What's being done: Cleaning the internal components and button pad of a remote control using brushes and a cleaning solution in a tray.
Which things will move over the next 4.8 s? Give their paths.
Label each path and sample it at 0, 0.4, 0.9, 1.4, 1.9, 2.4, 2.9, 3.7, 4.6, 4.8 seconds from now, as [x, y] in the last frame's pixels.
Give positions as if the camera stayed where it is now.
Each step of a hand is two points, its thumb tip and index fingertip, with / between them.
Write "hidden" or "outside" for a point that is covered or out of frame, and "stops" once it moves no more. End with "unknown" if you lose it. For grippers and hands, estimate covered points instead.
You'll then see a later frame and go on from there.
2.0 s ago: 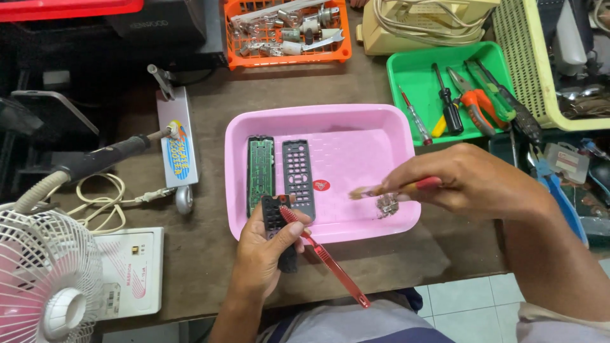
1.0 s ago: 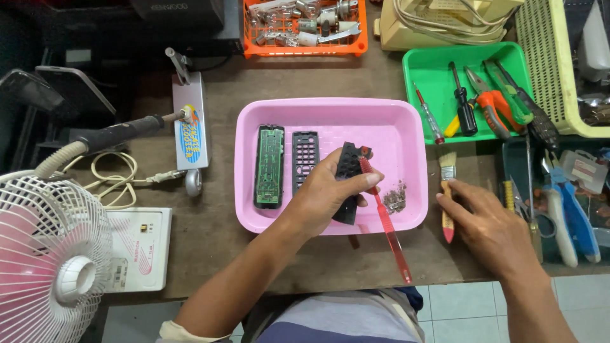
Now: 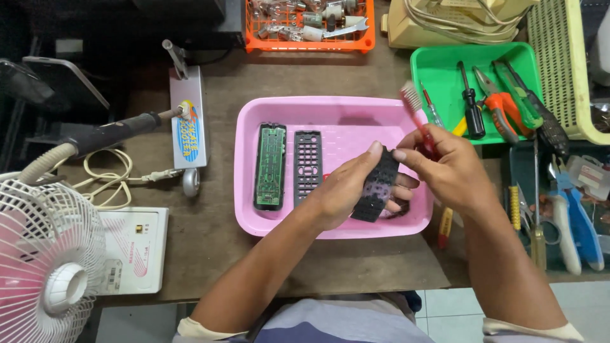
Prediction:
black rubber button pad: [376, 185] [405, 163] [422, 163] [381, 156] [363, 143] [363, 147] [372, 157] [376, 156] [373, 166] [373, 167]
red toothbrush: [426, 135] [459, 134] [470, 135] [434, 135] [393, 163] [394, 152] [396, 156] [397, 158] [379, 186] [380, 189]
left hand: [387, 141]/[415, 159] [367, 144]/[381, 133] [400, 182]/[399, 137] [382, 168]/[387, 151] [374, 157]/[377, 138] [374, 159]/[379, 145] [380, 167]/[386, 153] [363, 146]/[390, 148] [367, 144]/[381, 167] [364, 151]/[383, 164]
right hand: [397, 156]/[399, 145] [425, 160]/[429, 151] [440, 157]/[440, 152] [443, 136]/[426, 140] [401, 166]/[401, 174] [399, 155]/[401, 160] [401, 157]/[404, 161] [402, 165]/[394, 142] [402, 193]/[376, 178] [404, 198]/[375, 181]

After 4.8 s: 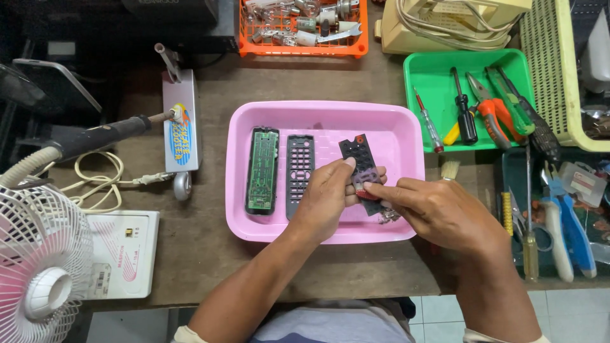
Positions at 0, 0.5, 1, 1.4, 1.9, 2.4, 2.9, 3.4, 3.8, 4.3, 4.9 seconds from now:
black rubber button pad: [363, 173] [361, 169] [353, 167] [355, 165] [358, 171] [352, 166] [344, 159] [354, 171] [348, 168] [352, 169] [338, 159]
red toothbrush: [371, 195] [367, 179] [367, 190] [375, 186] [366, 192] [364, 197] [378, 206] [374, 184] [374, 192] [378, 177] [376, 196]
left hand: [354, 157]/[373, 170] [353, 155]/[371, 163] [345, 151]/[362, 163] [344, 156]/[363, 163] [347, 159]/[368, 164] [337, 155]/[360, 159] [332, 150]/[352, 152] [353, 163]/[361, 160] [348, 158]/[360, 164] [350, 161]/[355, 158] [339, 152]/[345, 148]
right hand: [395, 204]/[365, 188] [387, 196]/[365, 176] [392, 201]/[364, 186] [399, 199]/[372, 179] [401, 207]/[362, 185] [397, 209]/[363, 191] [405, 215]/[372, 201] [398, 198]/[372, 174] [402, 205]/[371, 186] [398, 196]/[376, 174] [407, 209]/[373, 194]

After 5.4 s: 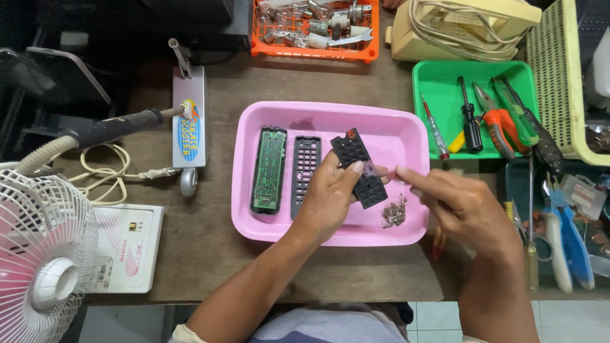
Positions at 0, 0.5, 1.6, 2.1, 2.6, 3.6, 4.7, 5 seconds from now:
black rubber button pad: [358, 168] [371, 182] [426, 155] [362, 189] [374, 208] [378, 218] [380, 204] [373, 195]
red toothbrush: [400, 178] [400, 182] [482, 183] [421, 208] [396, 226] [425, 209] [448, 191] [448, 191]
left hand: [360, 164]/[365, 162] [373, 176]/[381, 163] [368, 170]/[375, 161] [355, 166]/[396, 166] [365, 188]/[403, 179] [379, 206]/[406, 207] [371, 209]/[370, 181] [358, 212]/[356, 178]
right hand: [420, 200]/[395, 175] [417, 193]/[397, 165] [426, 178]/[437, 171] [425, 221]/[410, 196] [404, 235]/[399, 221] [420, 214]/[418, 197] [402, 216]/[393, 209] [381, 194]/[372, 188]

